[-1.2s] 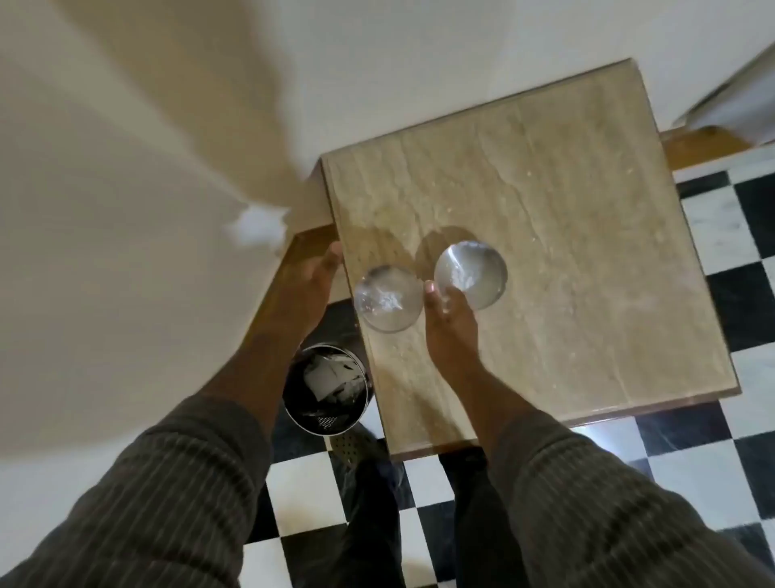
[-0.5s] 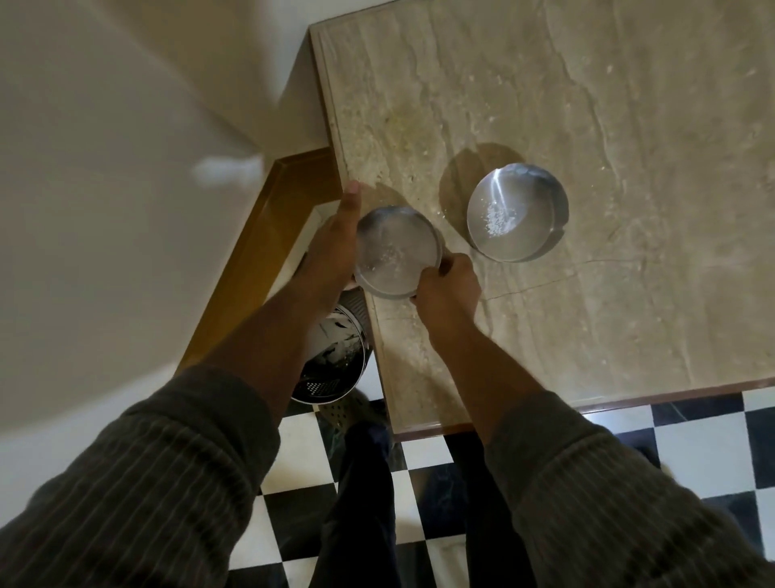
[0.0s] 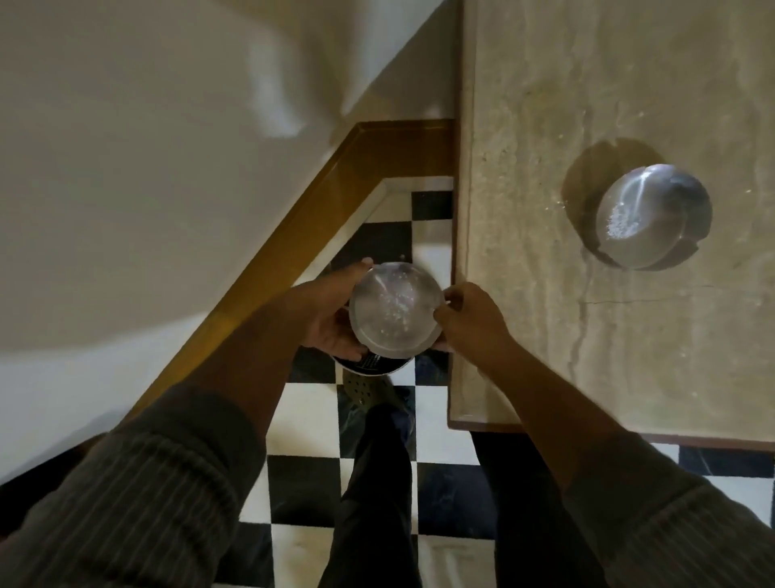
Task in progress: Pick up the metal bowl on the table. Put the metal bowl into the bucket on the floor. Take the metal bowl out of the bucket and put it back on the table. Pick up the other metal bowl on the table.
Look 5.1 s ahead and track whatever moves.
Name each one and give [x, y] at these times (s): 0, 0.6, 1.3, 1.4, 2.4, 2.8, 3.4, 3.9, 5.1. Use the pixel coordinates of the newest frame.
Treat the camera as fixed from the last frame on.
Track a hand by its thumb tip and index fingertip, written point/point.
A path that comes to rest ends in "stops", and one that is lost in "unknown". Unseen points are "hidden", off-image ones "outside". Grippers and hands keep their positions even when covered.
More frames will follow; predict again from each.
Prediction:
round steel bowl: [396, 309] [350, 332] [364, 318] [361, 315] [363, 309] [354, 313] [386, 277] [490, 241] [527, 224]
round steel bowl: [654, 217] [654, 217] [654, 217] [654, 217] [654, 217] [654, 217] [654, 217] [654, 217] [622, 224]
left hand: [383, 262]/[371, 310] [351, 295]/[368, 328] [373, 359]/[355, 267] [373, 359]/[349, 264] [372, 347]/[346, 278] [364, 331]/[346, 284] [329, 262]/[349, 264] [447, 208]/[459, 212] [634, 118]/[607, 132]
right hand: [439, 314]/[440, 300] [374, 310]/[362, 292] [379, 332]/[380, 254] [359, 322]/[390, 229] [385, 392]/[355, 316] [381, 331]/[362, 300] [424, 285]/[417, 271] [534, 260]/[522, 251] [655, 261]/[644, 275]

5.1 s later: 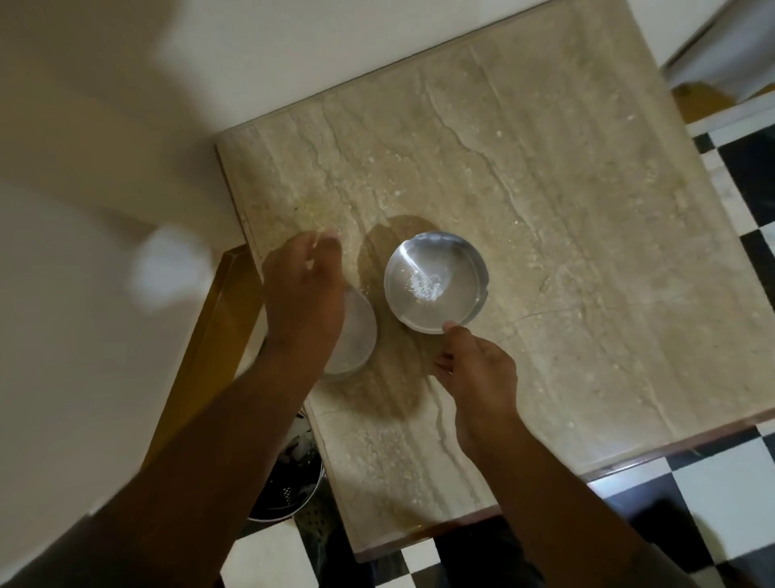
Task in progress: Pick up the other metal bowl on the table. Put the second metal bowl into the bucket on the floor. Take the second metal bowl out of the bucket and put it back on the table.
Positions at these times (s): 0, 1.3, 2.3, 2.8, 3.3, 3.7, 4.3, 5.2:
round steel bowl: [436, 282] [265, 398] [257, 452] [276, 450] [271, 446] [281, 440] [255, 442] [266, 385]
left hand: [332, 225]/[340, 233] [136, 389]/[171, 398] [189, 519]/[235, 475] [255, 523]/[204, 432] [252, 520]/[195, 439] [257, 516]/[205, 430] [166, 463]/[184, 441] [112, 416]/[158, 418]
right hand: [450, 322]/[441, 341] [268, 427]/[271, 404] [243, 486]/[218, 461] [235, 512]/[224, 434] [224, 584]/[206, 460] [302, 547]/[235, 473] [225, 504]/[226, 476] [273, 415]/[264, 421]

